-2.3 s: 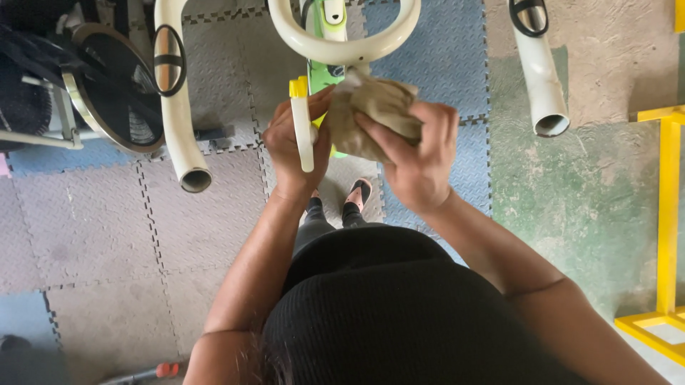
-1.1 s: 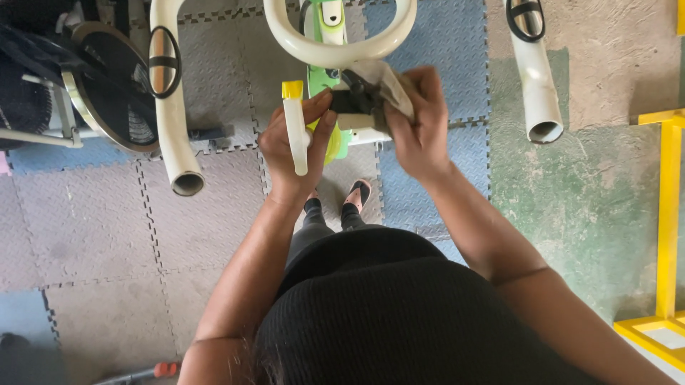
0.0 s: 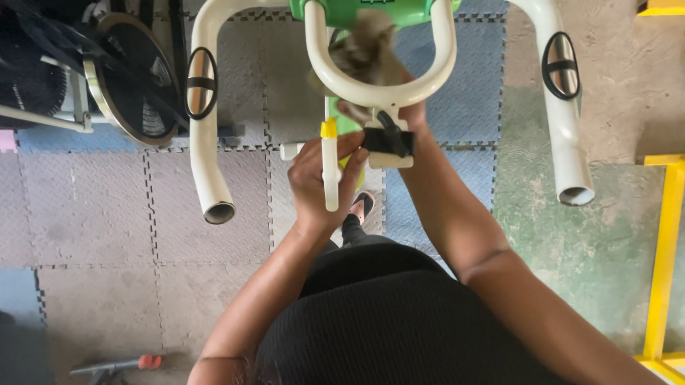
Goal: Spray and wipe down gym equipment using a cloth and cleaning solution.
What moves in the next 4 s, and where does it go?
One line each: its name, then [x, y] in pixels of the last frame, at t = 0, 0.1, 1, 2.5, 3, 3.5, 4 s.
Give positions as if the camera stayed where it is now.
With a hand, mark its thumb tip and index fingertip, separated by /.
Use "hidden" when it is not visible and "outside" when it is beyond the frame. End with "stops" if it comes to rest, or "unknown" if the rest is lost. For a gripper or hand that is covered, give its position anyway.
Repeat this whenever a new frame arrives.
yellow spray bottle with white trigger head: [334, 169] [331, 167] [332, 169] [328, 178] [320, 185] [320, 168] [319, 159]
beige cleaning cloth: [359, 51] [325, 61] [373, 79] [357, 61] [315, 95] [470, 95] [427, 55]
left hand: [362, 150]/[358, 133] [361, 153]/[357, 138] [362, 153]/[355, 137] [362, 167]/[354, 151] [353, 171]/[347, 157] [351, 153]/[344, 141] [351, 145]/[344, 130]
right hand: [413, 62]/[377, 42] [379, 35]/[337, 27] [393, 104]/[383, 80] [393, 62]/[359, 52] [355, 95]/[318, 101] [453, 124]/[449, 95] [429, 55]/[425, 39]

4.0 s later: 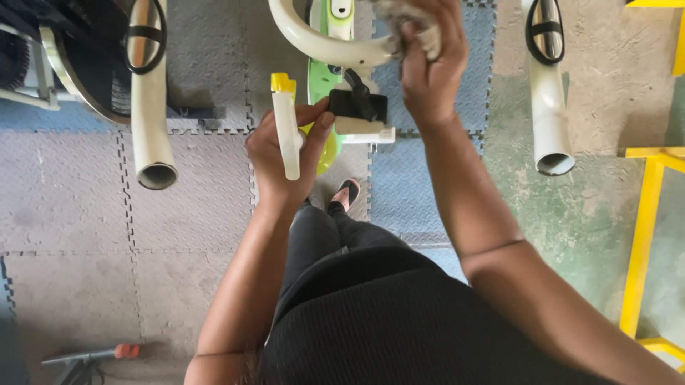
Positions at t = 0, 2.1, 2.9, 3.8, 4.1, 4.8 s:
yellow spray bottle with white trigger head: [296, 135] [286, 91] [238, 120] [237, 104] [194, 22] outside
beige cleaning cloth: [409, 24] hidden [339, 10] [348, 26] [288, 2] outside
left hand: [330, 120]/[323, 104] [323, 87]/[311, 58] [273, 98]/[270, 86] [263, 84]/[262, 66] outside outside

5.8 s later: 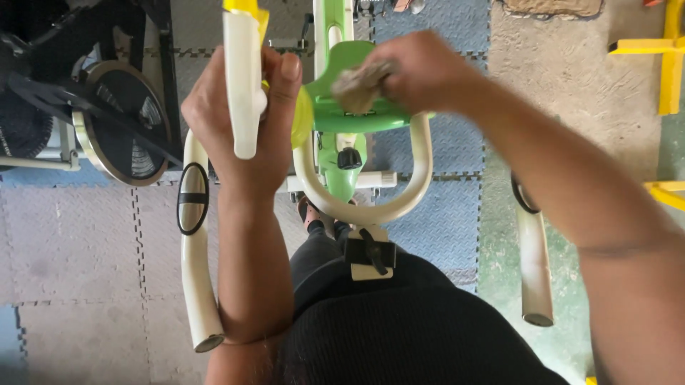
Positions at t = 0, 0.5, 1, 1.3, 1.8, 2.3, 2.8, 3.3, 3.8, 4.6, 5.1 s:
yellow spray bottle with white trigger head: [259, 98] [254, 98] [267, 101] [268, 101] [267, 134] [224, 138] [231, 148] [337, 143] [407, 124] [406, 122] [390, 122]
beige cleaning cloth: [360, 86] [343, 63] [305, 50] [360, 38] [344, 46] [267, 72] [300, 69] [408, 75] [470, 97] [502, 107] [448, 88]
left hand: [295, 53]/[277, 66] [289, 56]/[277, 66] [304, 64]/[289, 70] [300, 63]/[286, 71] [301, 90]/[284, 105] [250, 95]/[243, 110] [267, 110]/[258, 110] [374, 120]/[364, 111] [455, 112]/[431, 107] [450, 123]/[429, 112] [431, 112]/[409, 100]
right hand: [383, 79]/[368, 78] [375, 94]/[357, 86] [320, 65]/[324, 62] [367, 64]/[373, 69] [344, 83]/[353, 49] [277, 83]/[271, 72] [334, 71]/[299, 62] [442, 100]/[410, 71] [484, 119]/[467, 96] [513, 118]/[500, 96] [445, 112]/[445, 98]

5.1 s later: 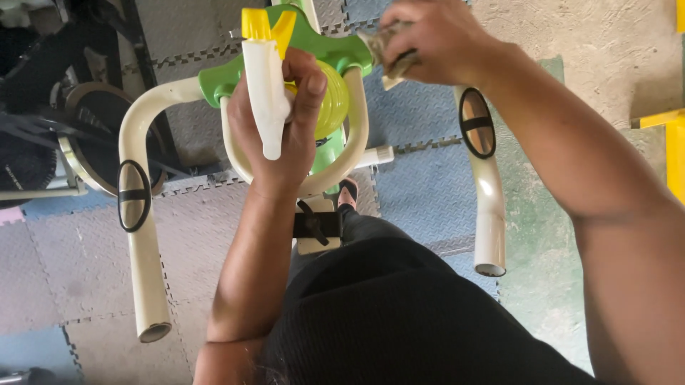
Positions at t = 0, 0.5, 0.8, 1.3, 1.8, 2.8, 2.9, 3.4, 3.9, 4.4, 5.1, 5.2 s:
yellow spray bottle with white trigger head: [287, 96] [283, 99] [287, 107] [245, 127] [319, 201] [408, 246] [420, 238] [463, 220] [447, 205] [440, 178] [440, 163] [439, 164]
beige cleaning cloth: [390, 51] [433, 59] [391, 60] [452, 90] [448, 179] [433, 150] [445, 154] [499, 148] [567, 79] [423, 75] [416, 44] [393, 43]
left hand: [319, 78]/[307, 70] [319, 84]/[303, 71] [323, 91]/[307, 76] [284, 131]/[268, 98] [364, 225]/[352, 185] [445, 259]/[425, 234] [457, 251]/[436, 226] [507, 225]/[476, 210] [480, 198]/[462, 192] [475, 178]/[454, 177] [471, 168]/[457, 144] [470, 170]/[458, 152]
right hand: [392, 77]/[388, 63] [413, 64]/[421, 48] [389, 80]/[385, 45] [471, 69]/[434, 77] [462, 192]/[439, 173] [448, 153]/[454, 136] [466, 171]/[473, 163] [495, 170]/[516, 152] [572, 103]/[577, 98] [420, 59]/[423, 48] [414, 60]/[406, 32] [400, 44]/[397, 33]

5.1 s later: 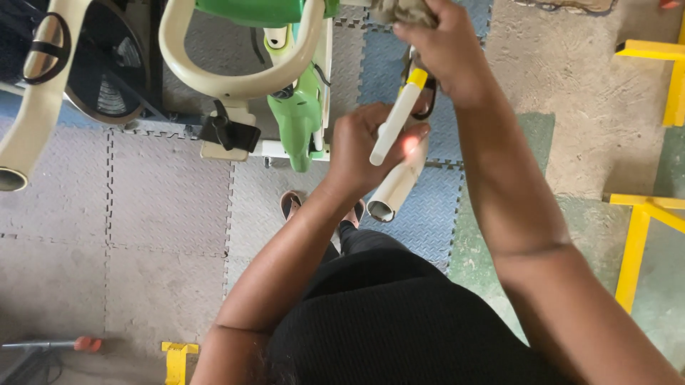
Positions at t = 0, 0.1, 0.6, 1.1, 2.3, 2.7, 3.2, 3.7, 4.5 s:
yellow spray bottle with white trigger head: [397, 121] [396, 122] [390, 111] [317, 152] [243, 153] [237, 162] [236, 165] [226, 172] [221, 181]
beige cleaning cloth: [405, 11] [385, 7] [397, 10] [370, 86] [277, 56] [344, 18] [226, 74] [195, 73] [202, 87]
left hand: [424, 131]/[417, 107] [422, 133]/[416, 116] [414, 121]/[407, 104] [349, 139]/[335, 123] [278, 152]/[267, 139] [273, 159]/[267, 150] [268, 160]/[259, 152] [254, 170]/[243, 161] [252, 181]/[236, 168]
right hand: [399, 26]/outside [391, 9]/outside outside/[381, 6] [377, 86]/[362, 75] [293, 75]/[300, 54] [367, 18]/[361, 38] [259, 91]/[217, 70] [184, 79]/[191, 60] [230, 124]/[200, 106]

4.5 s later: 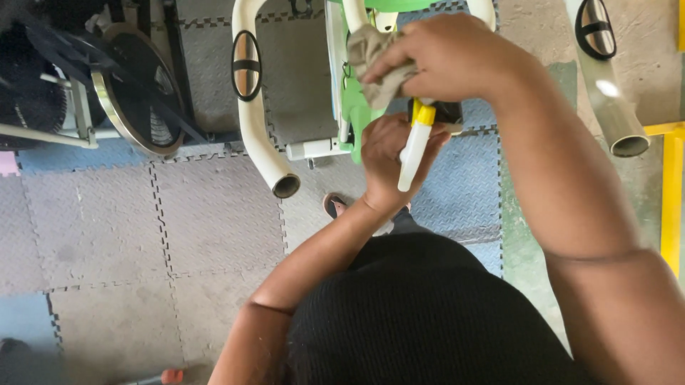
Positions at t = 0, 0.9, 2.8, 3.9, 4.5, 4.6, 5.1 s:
yellow spray bottle with white trigger head: [415, 148] [380, 125] [387, 196] [383, 218] [305, 260] [296, 260] [330, 252]
beige cleaning cloth: [379, 64] [489, 37] hidden [354, 24] [384, 201] [397, 225] [340, 204]
left hand: [448, 142]/[439, 130] [412, 116]/[399, 99] [418, 188]/[384, 182] [408, 195]/[381, 185] [310, 232]/[292, 229] [305, 233]/[286, 229] [351, 224]/[327, 216]
right hand: [407, 95]/[373, 84] [477, 52]/[470, 32] unknown

